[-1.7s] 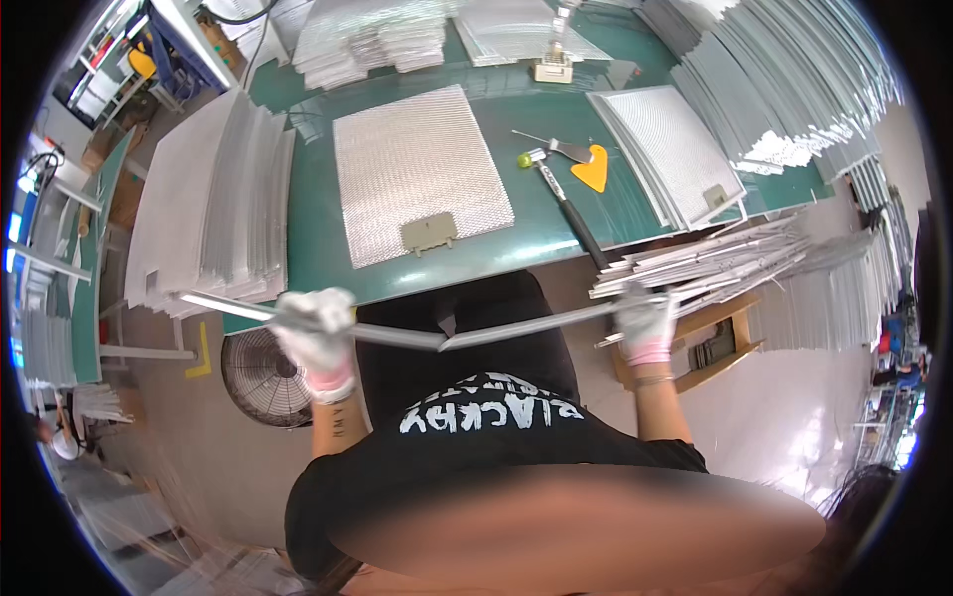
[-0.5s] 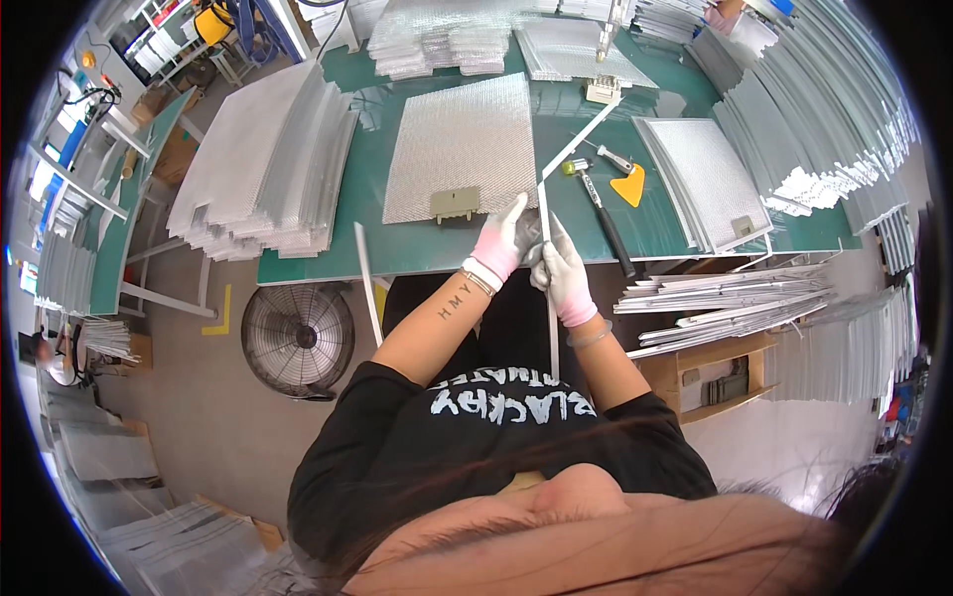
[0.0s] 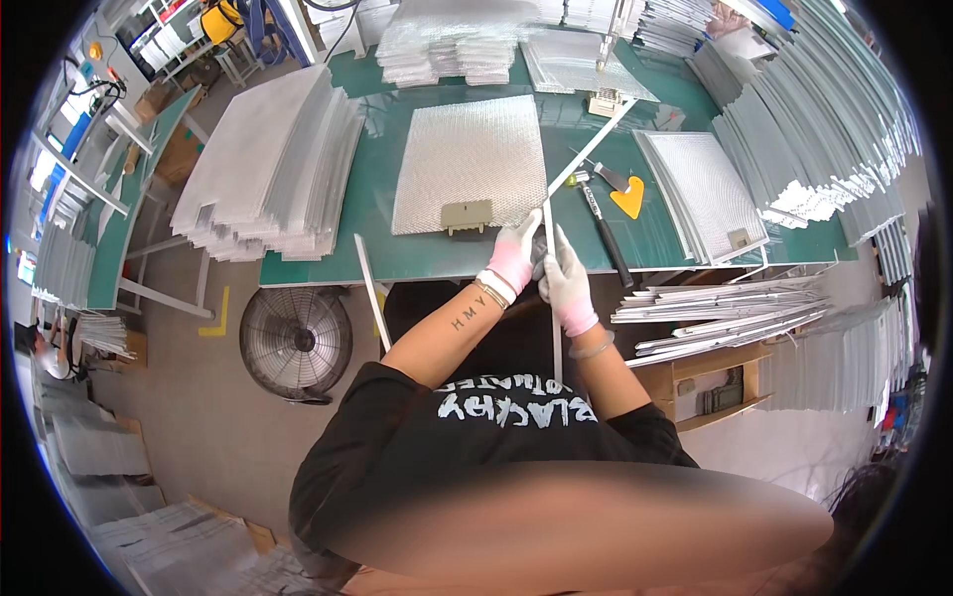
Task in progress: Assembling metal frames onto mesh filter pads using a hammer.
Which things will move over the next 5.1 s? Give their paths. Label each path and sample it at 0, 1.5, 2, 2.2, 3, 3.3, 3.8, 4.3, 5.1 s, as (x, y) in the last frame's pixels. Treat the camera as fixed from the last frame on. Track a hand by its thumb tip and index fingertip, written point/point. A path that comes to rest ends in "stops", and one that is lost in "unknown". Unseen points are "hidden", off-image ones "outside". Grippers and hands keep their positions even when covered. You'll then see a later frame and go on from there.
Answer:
bent metal frame strip: (555, 305) (562, 224) (547, 223) (545, 228) (542, 220) (532, 200) (524, 165) (530, 165) (564, 151)
mesh filter pad with latch: (472, 164) (429, 1) (459, 16) (467, 89) (464, 152) (448, 134) (423, 97) (441, 140) (459, 118)
left hand: (531, 210)/(542, 219) (313, 151)/(329, 156) (385, 162)/(378, 147) (397, 206)/(388, 173) (384, 192)/(377, 176) (354, 159)/(353, 124) (370, 274)/(377, 270) (380, 293)/(414, 285) (397, 118)/(387, 99)
right hand: (546, 258)/(550, 227) (564, 104)/(585, 140) (561, 145)/(557, 132) (559, 184)/(558, 157) (567, 167)/(568, 154) (597, 128)/(585, 109) (640, 209)/(628, 207) (640, 246)/(620, 240) (512, 200)/(576, 152)

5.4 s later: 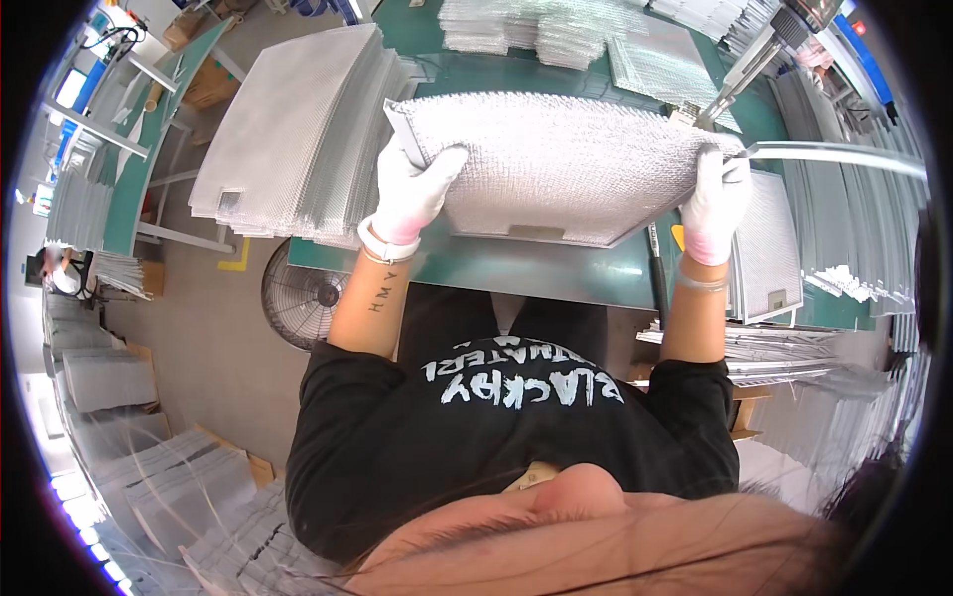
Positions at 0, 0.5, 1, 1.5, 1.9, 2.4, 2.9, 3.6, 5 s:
bent metal frame strip: (618, 241) (636, 254) (629, 270) (617, 274) (609, 267) (597, 270) (593, 267) (653, 224) (526, 102)
mesh filter pad with latch: (548, 167) (557, 174) (545, 192) (532, 184) (537, 187) (540, 181) (533, 177) (546, 195) (504, 146)
black-handled hammer: (657, 268) (657, 268) (657, 268) (657, 268) (657, 268) (657, 268) (657, 268) (651, 234) (873, 285)
left hand: (460, 150)/(453, 118) (462, 157)/(459, 121) (469, 145)/(462, 117) (444, 123)/(431, 110) (466, 126)/(450, 108) (483, 105)/(435, 70) (446, 102)/(416, 64) (641, 151)/(685, 150) (656, 200)/(675, 114)
right hand: (702, 144)/(699, 142) (701, 163)/(739, 117) (671, 184)/(635, 141) (641, 165)/(559, 119) (624, 160)/(578, 131) (614, 147)/(548, 96) (598, 140)/(531, 90) (653, 268)/(664, 247) (819, 306)/(847, 248)

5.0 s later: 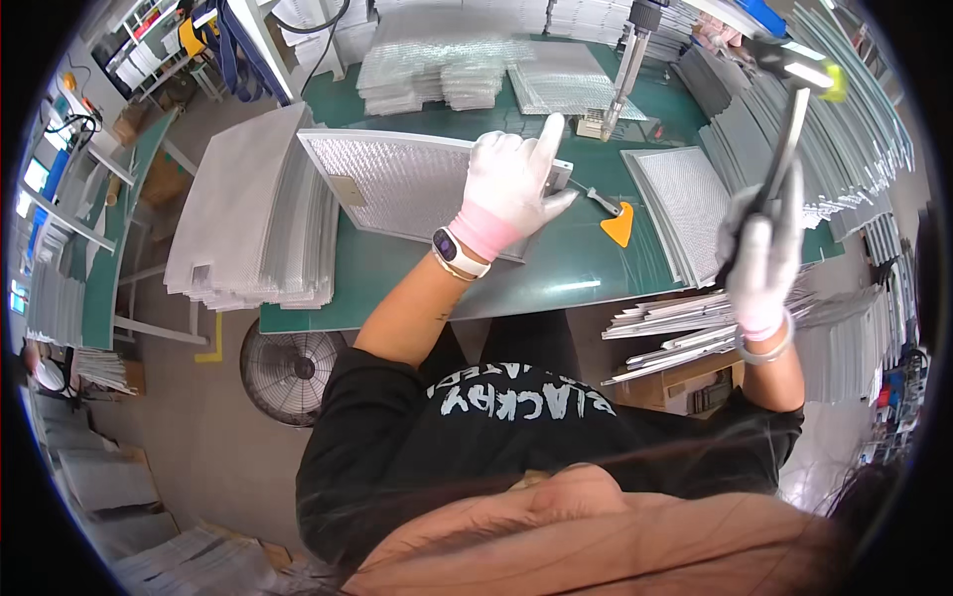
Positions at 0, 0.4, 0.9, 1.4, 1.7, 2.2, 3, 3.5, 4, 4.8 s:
bent metal frame strip: (432, 143) (429, 147) (420, 157) (497, 123) (619, 147) (718, 183) stops
mesh filter pad with latch: (424, 186) (421, 190) (415, 195) (482, 231) (598, 229) (688, 204) stops
black-handled hammer: (774, 171) (728, 180) (577, 241) stops
fine notched mesh sheet: (228, 206) (228, 206) (228, 206) (228, 206) (228, 206) (229, 196) (221, 191) (439, 244) (450, 236) (439, 219)
notched mesh sheet: hidden hidden hidden hidden hidden hidden hidden (432, 43) (436, 32) (440, 200)
left hand: (565, 195)/(555, 115) (569, 190)/(545, 119) (560, 205)/(552, 183) (345, 137)/(375, 158) (382, 157)/(409, 135) (222, 278)/(199, 272) (159, 235)/(153, 233) (469, 336)/(434, 316) (429, 284)/(401, 248) (403, 264)/(372, 238)
right hand: (731, 217)/(736, 155) (716, 230)/(730, 166) (581, 258)/(575, 227) (593, 222)/(595, 205) (691, 250)/(699, 236) (736, 252)/(742, 249) (677, 254)/(695, 237) (564, 129)/(567, 115) (506, 10)/outside (516, 253)/(518, 233)

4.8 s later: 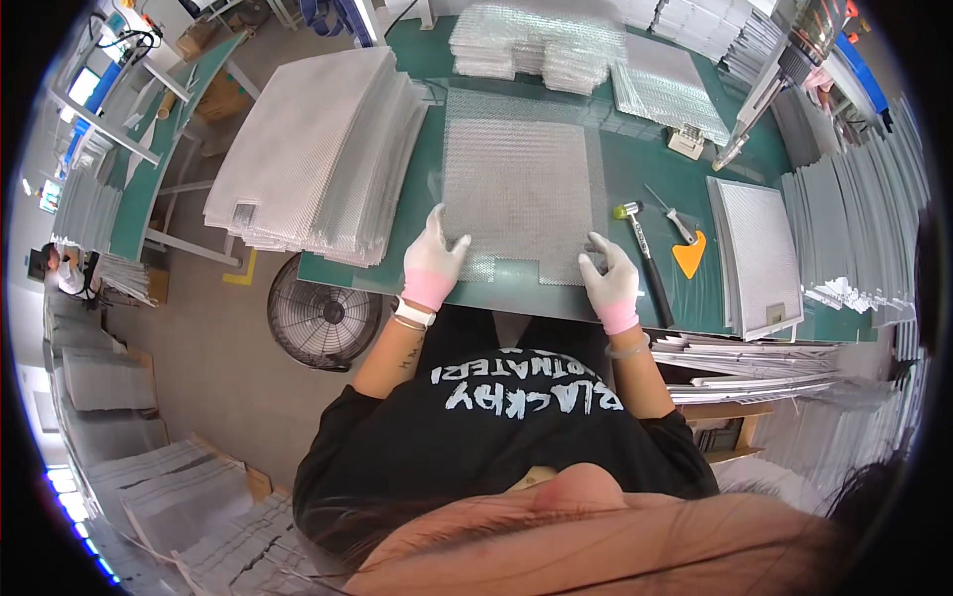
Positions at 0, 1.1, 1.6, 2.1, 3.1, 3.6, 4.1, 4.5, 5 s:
notched mesh sheet: (521, 182) (516, 196) (522, 203) (522, 203) hidden hidden hidden hidden hidden
shiny notched mesh sheet: (667, 82) (667, 82) (673, 86) (710, 28) (518, 202) (517, 204) (526, 218) (522, 219) (521, 233)
gray plastic latch: hidden hidden hidden hidden hidden hidden (688, 151) (536, 332) (523, 331)
left hand: (467, 238)/(440, 204) (465, 246)/(440, 214) (471, 254)/(467, 216) (515, 252)/(515, 220) (482, 244)/(455, 201) (476, 245)/(466, 196) (498, 338)/(506, 323) (494, 306)/(500, 310) (502, 327)/(509, 334)
right hand: (585, 257)/(592, 236) (574, 264)/(583, 241) (648, 116)/(676, 110) (689, 138)/(741, 123) (585, 256)/(599, 224) (628, 194)/(627, 185) (680, 163)/(690, 156) (550, 333)/(552, 322) (529, 329)/(524, 332)

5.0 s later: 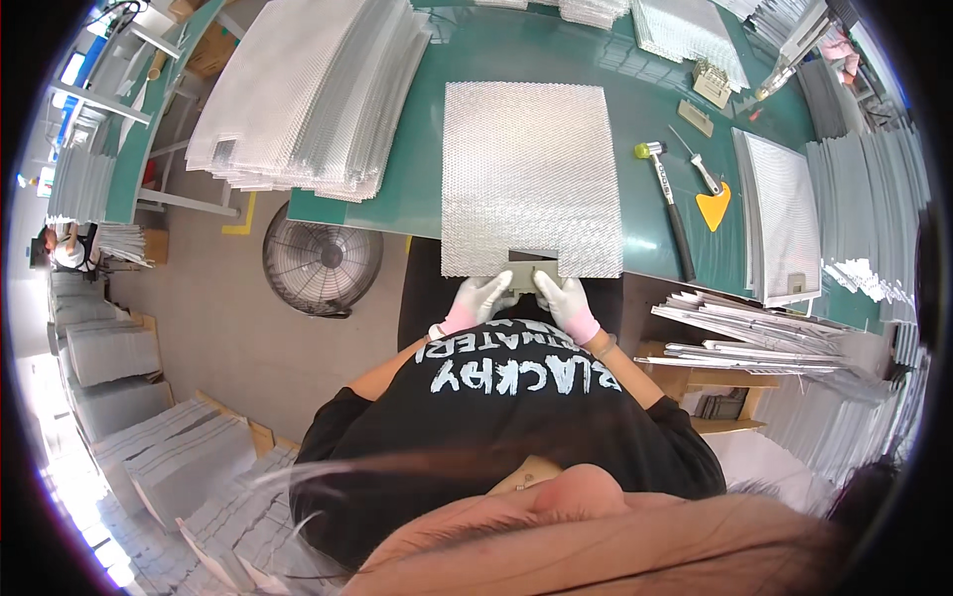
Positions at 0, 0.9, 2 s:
gray plastic latch: (532, 276) (527, 273) (560, 259)
left hand: (508, 270)/(515, 278) (504, 333)/(515, 327) (560, 237)/(587, 211)
right hand: (537, 273)/(532, 276) (533, 278)/(515, 285) (548, 259)/(533, 267)

